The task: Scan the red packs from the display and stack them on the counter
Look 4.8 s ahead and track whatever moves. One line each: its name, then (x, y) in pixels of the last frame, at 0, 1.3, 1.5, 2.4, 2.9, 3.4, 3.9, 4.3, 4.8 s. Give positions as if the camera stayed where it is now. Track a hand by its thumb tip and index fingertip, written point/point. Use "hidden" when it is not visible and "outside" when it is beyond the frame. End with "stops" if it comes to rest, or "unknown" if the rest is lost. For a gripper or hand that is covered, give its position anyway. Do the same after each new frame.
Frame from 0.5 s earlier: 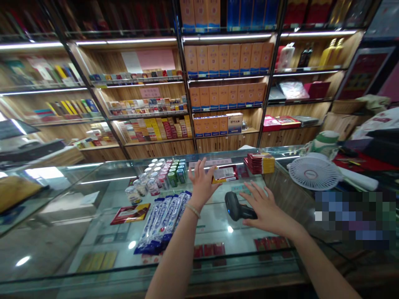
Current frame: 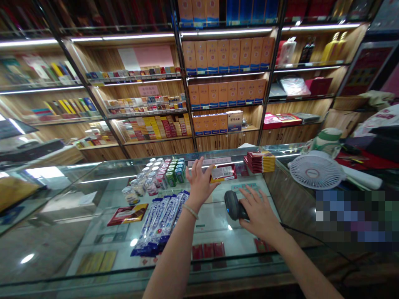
left hand: (218, 184)/(214, 167) (215, 181)/(210, 165) (215, 180)/(210, 165) (216, 181)/(211, 165) (217, 183)/(213, 166) (220, 184)/(216, 168) (218, 184)/(215, 165) (218, 181)/(215, 163) (231, 181)/(227, 174)
right hand: (242, 215)/(238, 205) (246, 211)/(244, 201) (245, 212)/(242, 203) (240, 216)/(238, 194) (235, 179)/(234, 162) (237, 180)/(236, 165) (236, 181)/(237, 166) (236, 180)/(238, 166) (233, 182)/(235, 167)

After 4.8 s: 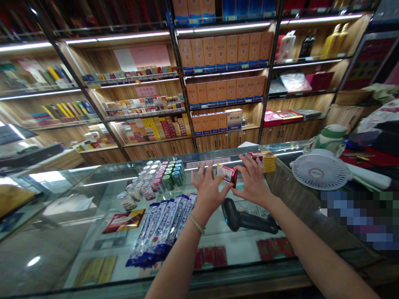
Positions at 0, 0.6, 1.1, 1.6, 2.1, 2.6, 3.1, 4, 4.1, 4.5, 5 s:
red and yellow pack: (226, 174) (225, 177) (227, 174) (229, 173) (230, 173) (252, 163) (266, 151) (260, 148) (261, 149) (262, 149) (263, 154)
left hand: (230, 185)/(226, 177) (227, 182)/(225, 184) (214, 174)/(214, 180) (221, 181)/(210, 162) (218, 183)/(214, 165) (237, 172)/(233, 157) (253, 160)/(248, 147) (254, 155)/(246, 148) (254, 155)/(247, 148) (255, 155)/(249, 147) (253, 157)/(251, 145)
right hand: (232, 185)/(234, 169) (227, 188)/(226, 172) (236, 181)/(239, 164) (238, 180)/(240, 164) (238, 179)/(240, 162) (259, 173)/(258, 153) (274, 160)/(271, 145) (267, 157)/(263, 147) stops

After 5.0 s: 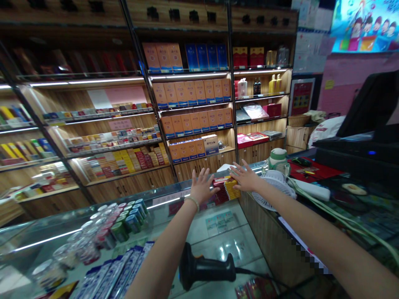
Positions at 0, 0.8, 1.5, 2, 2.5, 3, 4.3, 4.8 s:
red and yellow pack: (59, 293) (59, 293) (59, 293) (59, 293) (59, 293) (59, 293) outside outside
left hand: (218, 188)/(216, 176) (209, 188)/(206, 175) unknown
right hand: (233, 187)/(227, 176) (227, 190)/(222, 175) (190, 214)/(187, 195) (159, 241)/(156, 219) (108, 278)/(111, 249) outside/(65, 285) outside outside/(68, 277)

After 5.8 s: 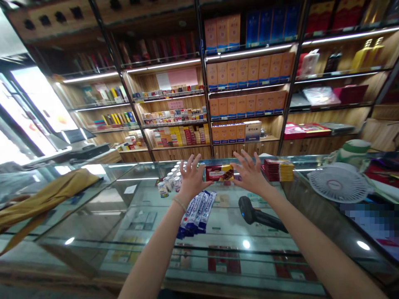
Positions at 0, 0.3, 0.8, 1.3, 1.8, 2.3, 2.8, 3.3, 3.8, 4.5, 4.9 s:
red and yellow pack: (219, 173) (233, 171) (240, 170) (240, 172) (238, 175) (244, 177) (245, 178) (245, 174) (244, 174) (240, 174) (240, 174)
left hand: (213, 182)/(205, 168) (223, 179)/(217, 166) (230, 177)/(225, 165) (232, 182)/(227, 163) (236, 184)/(235, 169) (244, 186)/(240, 170) (246, 188)/(241, 171) (246, 186)/(230, 163) (239, 184)/(233, 168) (235, 185)/(229, 168) (235, 185)/(229, 169)
right hand: (232, 178)/(231, 165) (243, 177)/(243, 164) (250, 177)/(249, 164) (246, 181)/(246, 168) (243, 184)/(243, 169) (244, 185)/(243, 169) (247, 184)/(247, 169) (250, 182)/(250, 168) (250, 181)/(250, 168) (252, 190)/(250, 173) (256, 222)/(253, 200)

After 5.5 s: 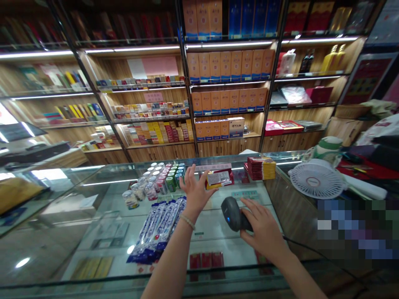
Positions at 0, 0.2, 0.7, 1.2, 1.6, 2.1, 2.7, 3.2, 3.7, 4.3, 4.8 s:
red and yellow pack: (219, 179) (216, 178) (214, 176) (215, 177) (216, 176) (216, 177) (220, 179) (222, 181) (223, 180) (221, 182) (234, 188)
left hand: (215, 188)/(208, 172) (213, 188)/(206, 172) (211, 186)/(203, 170) (212, 186)/(204, 171) (212, 185)/(204, 171) (212, 186)/(205, 170) (215, 189)/(209, 172) (215, 190)/(210, 173) (220, 192)/(214, 170) (223, 189)/(218, 173) (236, 197)/(231, 177)
right hand: (244, 226)/(239, 214) (250, 225)/(244, 208) (247, 222)/(245, 210) (244, 222)/(240, 213) (239, 223)/(239, 213) (239, 211)/(237, 193) (234, 187)/(232, 168) (237, 188)/(235, 172) (235, 190)/(234, 174) (238, 187)/(235, 167) (230, 192)/(227, 174)

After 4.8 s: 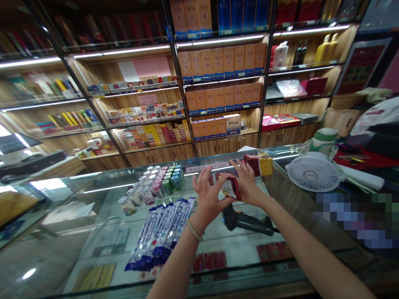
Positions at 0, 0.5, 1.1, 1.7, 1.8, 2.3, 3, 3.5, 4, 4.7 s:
red and yellow pack: (230, 188) (226, 183) (226, 178) (226, 173) (228, 172) (254, 164) (256, 148) (255, 151) stops
left hand: (233, 196)/(227, 177) (229, 195)/(220, 175) (224, 190)/(211, 169) (220, 185)/(213, 168) (221, 183)/(214, 166) (246, 174)/(240, 159) (252, 154)/(245, 146) (252, 157)/(244, 149) (252, 157)/(244, 150) (255, 158)/(245, 149)
right hand: (227, 192)/(223, 174) (235, 185)/(232, 170) (237, 185)/(236, 169) (239, 181)/(236, 165) (240, 178)/(238, 163) (266, 173)/(261, 156) (265, 156)/(262, 144) (262, 159)/(260, 149) (264, 160)/(260, 150) (266, 159)/(261, 151)

